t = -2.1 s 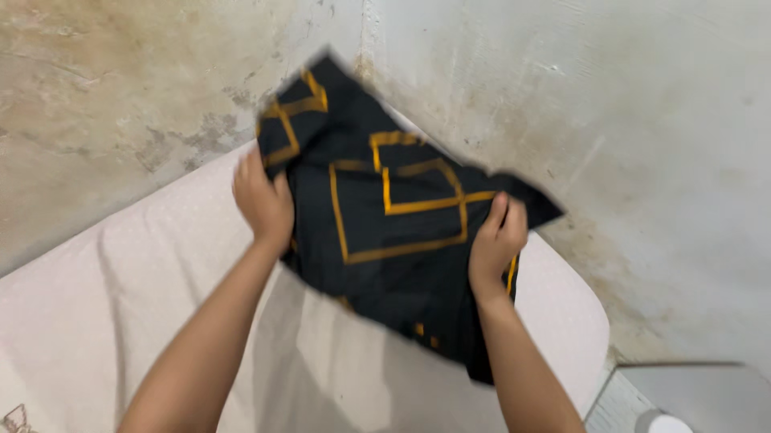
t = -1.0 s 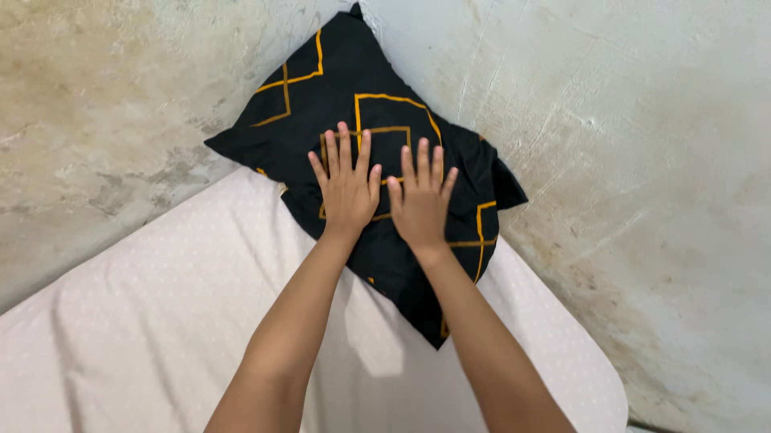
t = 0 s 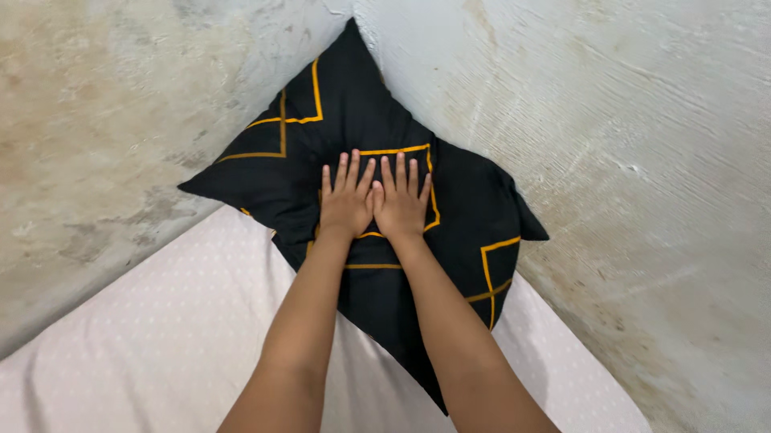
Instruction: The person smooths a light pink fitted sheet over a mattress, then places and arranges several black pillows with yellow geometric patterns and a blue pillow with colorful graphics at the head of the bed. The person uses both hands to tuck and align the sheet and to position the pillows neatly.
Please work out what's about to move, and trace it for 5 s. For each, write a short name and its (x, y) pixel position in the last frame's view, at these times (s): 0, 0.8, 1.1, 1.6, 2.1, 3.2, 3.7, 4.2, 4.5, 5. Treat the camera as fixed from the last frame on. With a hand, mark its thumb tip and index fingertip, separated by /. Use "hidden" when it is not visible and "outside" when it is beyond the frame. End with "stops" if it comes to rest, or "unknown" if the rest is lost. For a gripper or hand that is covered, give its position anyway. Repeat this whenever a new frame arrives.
black pillow with orange squares: (367, 210) (435, 251) (501, 279) (446, 243) (445, 231) (506, 317) outside hidden hidden hidden
left hand: (378, 193)/(375, 163) (285, 207)/(279, 198) (344, 192)/(336, 161) (407, 213)/(409, 175) (350, 174)/(340, 142) (347, 195)/(332, 162) (389, 320)/(375, 278) outside/(489, 427) outside unknown
right hand: (376, 190)/(385, 164) (514, 264)/(526, 265) (544, 247)/(576, 234) (418, 216)/(432, 188) (493, 233)/(516, 215) (517, 272)/(553, 259) (456, 357)/(482, 330) outside outside unknown

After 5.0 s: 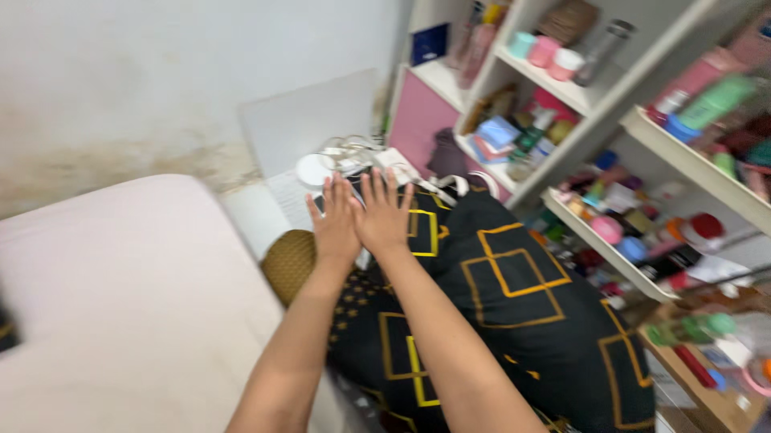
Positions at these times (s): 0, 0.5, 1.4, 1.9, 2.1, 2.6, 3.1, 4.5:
black pillow with orange squares: (542, 319) (560, 297) (193, 291) (129, 330) (128, 334) (108, 322) outside outside
left hand: (357, 209)/(344, 181) (463, 254)/(455, 243) (37, 317)/(8, 325) (164, 292)/(129, 271) (203, 317)/(168, 299) (74, 308)/(53, 313) outside outside
right hand: (354, 202)/(368, 175) (467, 244)/(485, 227) (166, 255)/(172, 212) (148, 282)/(148, 245) (198, 297)/(196, 263) (196, 238)/(208, 226) (29, 279)/(75, 277) (104, 165)/(117, 156)

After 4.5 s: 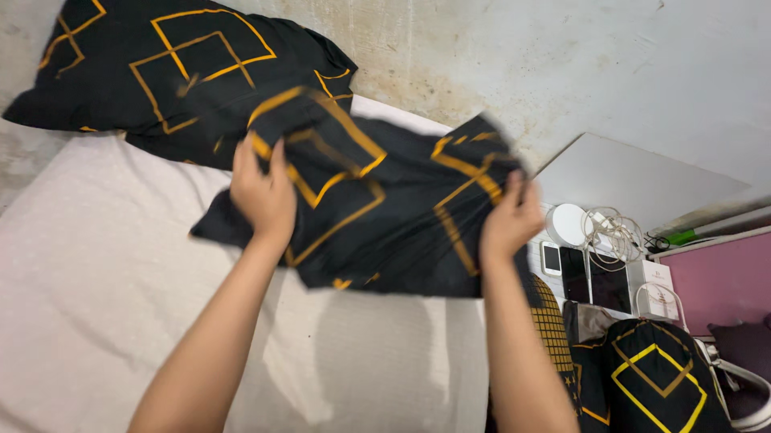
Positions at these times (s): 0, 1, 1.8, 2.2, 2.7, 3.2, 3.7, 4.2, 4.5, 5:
black pillow with orange squares: (379, 202) (393, 167) (388, 164) (377, 180) (387, 185) (390, 181) (408, 180) (406, 175) (394, 168) (405, 171)
left hand: (278, 146)/(259, 134) (346, 182)/(334, 152) (372, 122)/(363, 92) (409, 128)/(408, 100) (354, 141)/(342, 108) (323, 168)/(315, 136) (411, 203)/(416, 174) (334, 191)/(327, 160) (322, 186)/(317, 159) (410, 150)/(411, 125)
right hand: (518, 173)/(525, 170) (368, 211)/(391, 180) (406, 130)/(418, 107) (416, 127)/(433, 106) (463, 144)/(488, 129) (485, 182)/(508, 170) (415, 211)/(427, 185) (496, 202)/(518, 187) (496, 197)/(518, 187) (447, 143)/(462, 121)

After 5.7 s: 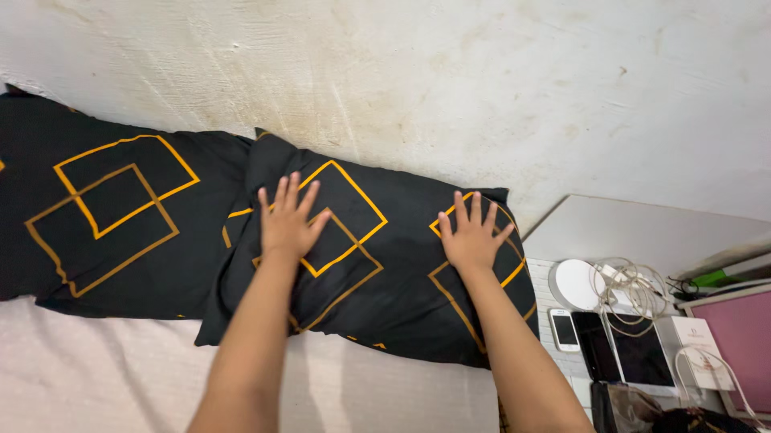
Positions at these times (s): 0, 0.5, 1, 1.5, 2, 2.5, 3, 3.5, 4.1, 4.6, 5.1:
black pillow with orange squares: (373, 255) (368, 265) (378, 288) (366, 300) (373, 301) (378, 289) (383, 295) stops
black bolster with yellow squares and stars: (699, 423) (699, 423) (699, 423) (699, 423) (699, 423) (699, 423) (699, 423) (699, 423) outside outside (565, 380)
left hand: (331, 215)/(318, 182) (299, 257)/(290, 226) (354, 316)/(349, 282) (312, 315)/(297, 283) (395, 317)/(395, 288) (309, 314)/(301, 277) (331, 372)/(309, 336) outside outside outside outside
right hand: (439, 218)/(455, 194) (476, 248)/(499, 233) (402, 302)/(414, 272) (447, 305)/(474, 280) (392, 305)/(397, 277) (467, 291)/(494, 267) (487, 353)/(511, 327) outside outside outside outside

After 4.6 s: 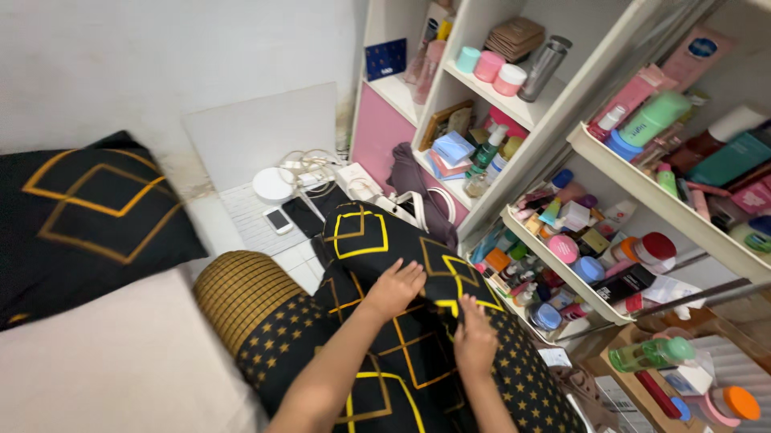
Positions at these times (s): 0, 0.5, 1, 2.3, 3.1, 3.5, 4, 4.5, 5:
black bolster with yellow squares and stars: (452, 313) (60, 304) outside outside outside outside outside outside outside
left hand: (413, 287)/(422, 273) (23, 297)/(28, 268) outside outside outside outside outside outside unknown
right hand: (465, 323)/(465, 298) (208, 276)/(147, 255) outside outside (30, 405)/outside (20, 393)/(6, 378) outside outside outside

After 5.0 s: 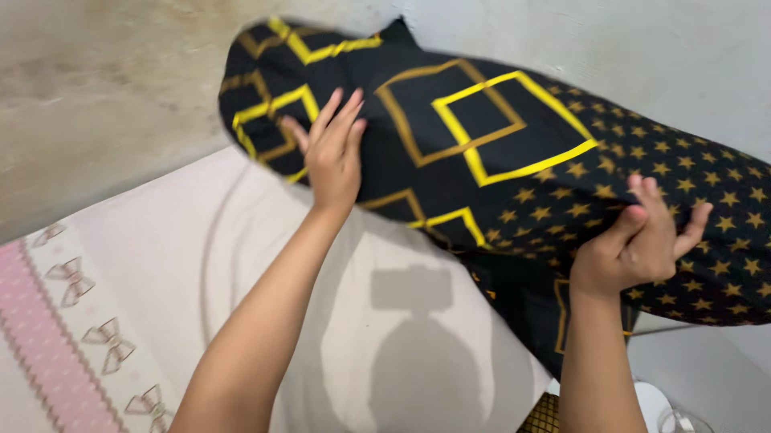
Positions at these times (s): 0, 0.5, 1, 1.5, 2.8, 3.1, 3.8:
black bolster with yellow squares and stars: (494, 162) (500, 214) (500, 205) (512, 191) (521, 205) (521, 206) (513, 198)
left hand: (361, 124)/(360, 104) (420, 173)/(408, 151) (411, 179)/(388, 172) (504, 197)/(497, 158) (469, 173)/(464, 143) (443, 191)/(440, 158) (513, 210)/(521, 188)
right hand: (640, 205)/(630, 182) (538, 254)/(544, 245) (575, 230)/(577, 223) (533, 209)/(551, 197) (588, 226)/(608, 217) (624, 256)/(645, 247) (514, 206)/(525, 189)

